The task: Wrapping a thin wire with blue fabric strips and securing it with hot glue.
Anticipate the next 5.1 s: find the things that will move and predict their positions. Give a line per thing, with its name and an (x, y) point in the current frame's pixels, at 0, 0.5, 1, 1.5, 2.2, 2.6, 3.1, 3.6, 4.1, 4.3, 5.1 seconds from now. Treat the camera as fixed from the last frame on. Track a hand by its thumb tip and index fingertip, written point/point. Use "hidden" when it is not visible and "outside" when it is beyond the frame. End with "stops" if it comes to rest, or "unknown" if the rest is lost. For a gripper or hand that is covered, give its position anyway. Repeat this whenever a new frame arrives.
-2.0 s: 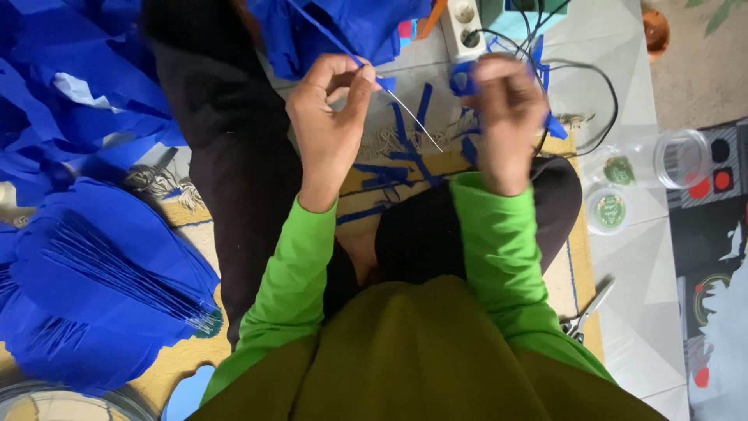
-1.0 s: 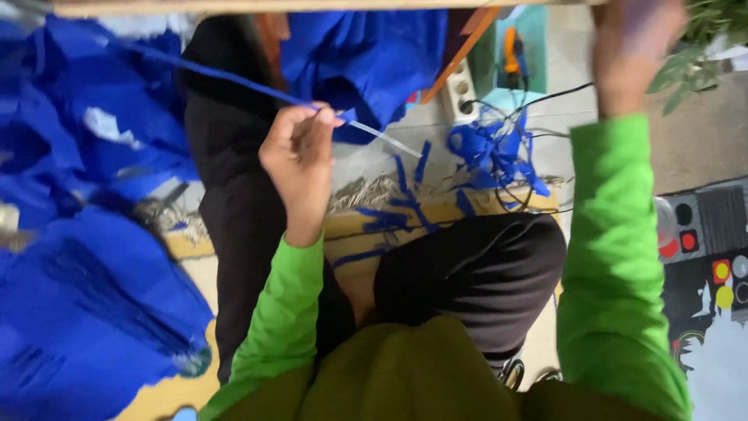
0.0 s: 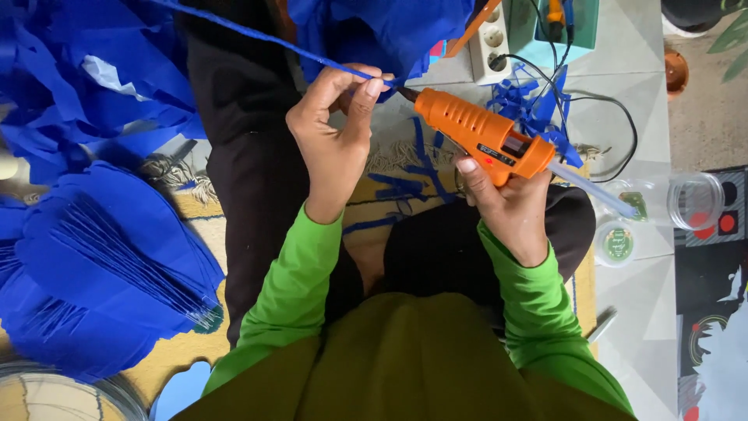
thin wire wrapped in blue fabric: (292, 48) (295, 48) (294, 50) (294, 52) (292, 50) (292, 51) (307, 43) (193, 34) (312, 38) (332, 45) (374, 65)
orange hot glue gun: (479, 133) (481, 137) (485, 138) (481, 139) (480, 139) (479, 139) (701, 106) outside hidden hidden hidden
left hand: (376, 79)/(384, 87) (379, 80)/(387, 89) (380, 81)/(387, 89) (378, 82)/(385, 91) (378, 81)/(384, 91) (372, 79)/(372, 89) (354, 70)/(348, 74) (236, 45)/(234, 55) (372, 78)/(369, 71) (386, 84)/(384, 85) (417, 97)/(413, 103)
right hand: (464, 158)/(465, 155) (465, 159)/(468, 147) (465, 163)/(473, 153) (465, 164)/(473, 167) (464, 164)/(473, 165) (466, 166)/(475, 166) (648, 109)/(654, 109) outside outside (489, 79)/(470, 70) (449, 104)/(436, 115)

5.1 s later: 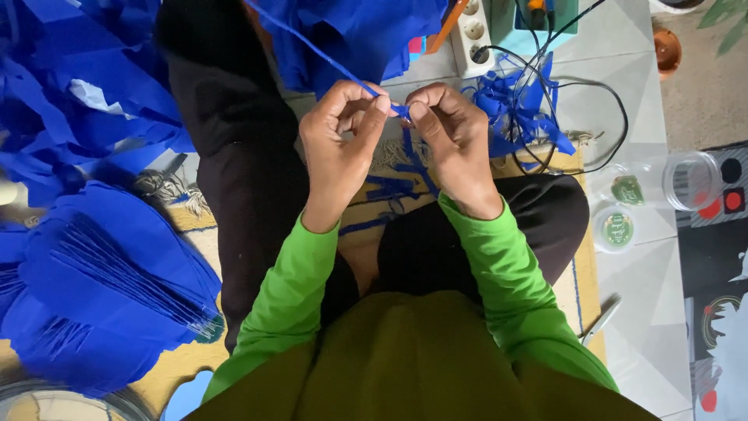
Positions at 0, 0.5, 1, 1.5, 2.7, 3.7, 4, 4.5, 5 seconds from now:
thin wire wrapped in blue fabric: (339, 68) (344, 67) (348, 63) (344, 64) (317, 75) (320, 83) (320, 80) (298, 79) (296, 98)
left hand: (384, 97)/(381, 102) (389, 104)/(380, 108) (392, 100)/(381, 101) (389, 96)/(378, 108) (397, 109)/(394, 108) (419, 123)/(415, 125) (419, 119)/(414, 124) (416, 115)/(403, 117) (413, 113)/(399, 121)
right hand: (418, 101)/(406, 113) (408, 109)/(406, 113) (425, 104)/(404, 108) (443, 106)/(404, 104) (432, 126)/(438, 124) (428, 147)/(426, 136) (430, 139)/(430, 130) (430, 122)/(430, 114) (448, 114)/(432, 113)

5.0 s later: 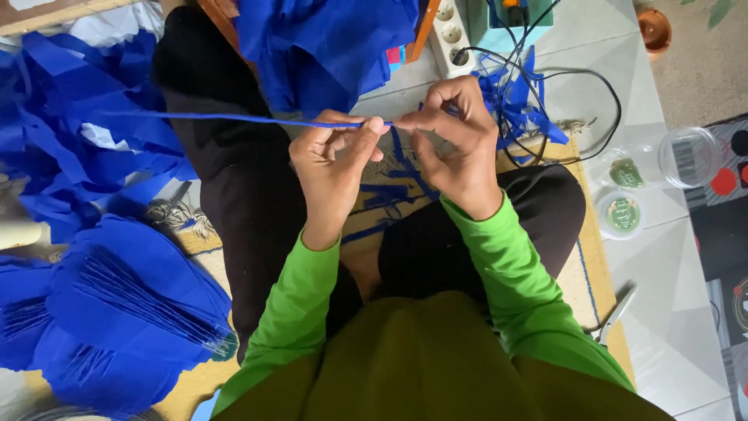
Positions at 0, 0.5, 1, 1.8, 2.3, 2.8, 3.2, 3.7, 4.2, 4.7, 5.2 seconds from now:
thin wire wrapped in blue fabric: (269, 120) (256, 135) (249, 139) (262, 127) (322, 71) (320, 77) (319, 82) (317, 98) (312, 93) (369, 76) (308, 82)
left hand: (379, 122)/(369, 131) (355, 115)/(349, 120) (327, 107)/(324, 113) (359, 127)/(359, 128) (369, 119)/(370, 114) (381, 125)/(384, 118) (382, 122)/(379, 115) (382, 151)/(381, 148) (369, 160)/(371, 161) (363, 124)/(370, 104) (298, 101)/(310, 83)
right hand: (416, 119)/(398, 121) (411, 127)/(374, 105) (400, 136)/(402, 132) (482, 135)/(481, 115) (434, 118)/(423, 120) (424, 120)/(411, 122) (412, 131)/(400, 129) (396, 172)/(384, 165) (387, 182)/(375, 180) (392, 166)/(388, 164) (375, 164)/(367, 162)

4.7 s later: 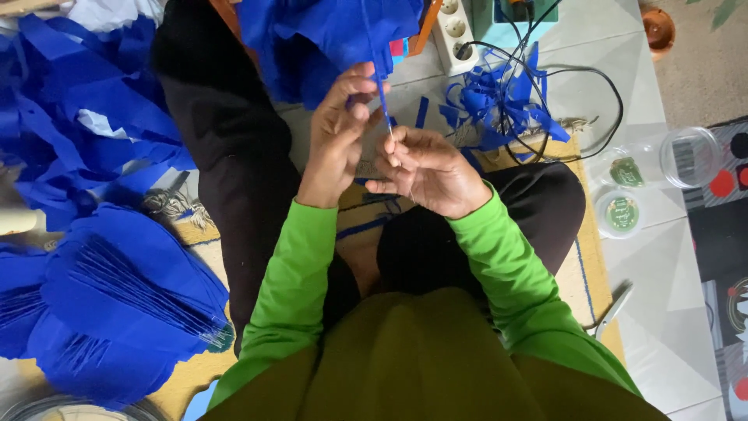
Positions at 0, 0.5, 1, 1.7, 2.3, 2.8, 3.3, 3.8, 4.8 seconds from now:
thin wire wrapped in blue fabric: (374, 61) (312, 66) (262, 86) (322, 46) (330, 85) (266, 101) (279, 102) (292, 102) (366, 80)
short blue fabric strip: (419, 172) (419, 172) (419, 172) (419, 172) (419, 172) (419, 172) (430, 179) (419, 125) (375, 114)
left hand: (366, 110)/(374, 91) (301, 84)/(313, 67) (250, 84)/(269, 79) (351, 124)/(353, 90) (339, 86)/(340, 78) (245, 77)/(253, 72) (261, 79)/(262, 93) (292, 100)/(288, 82) (361, 99)/(371, 102)
right hand: (395, 154)/(390, 152) (377, 153)/(369, 151) (363, 171)/(356, 171) (381, 161)/(377, 150) unknown

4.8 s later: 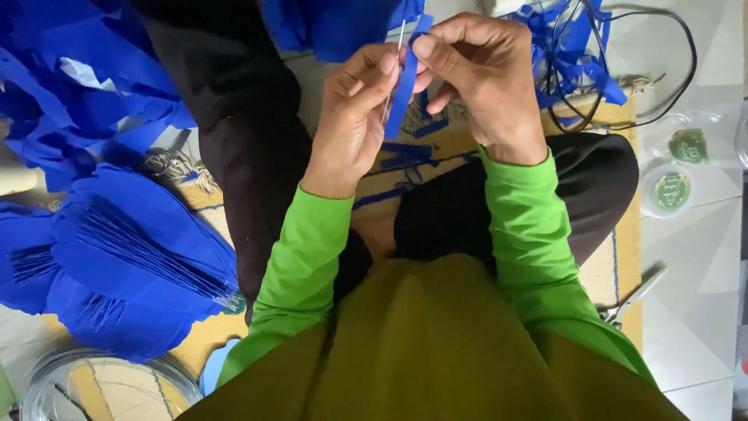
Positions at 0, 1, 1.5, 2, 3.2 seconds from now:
thin wire wrapped in blue fabric: (402, 35) outside outside outside outside
orange hot glue gun: hidden hidden outside hidden (462, 66)
short blue fabric strip: (408, 77) (440, 48) (379, 108) (379, 108) hidden
left hand: (395, 62)/(407, 65) (368, 48)/(365, 64) (388, 67)/(393, 73) (321, 43)/(337, 50) (321, 56)/(324, 49)
right hand: (416, 43)/(413, 49) (454, 32)/(455, 37) outside unknown

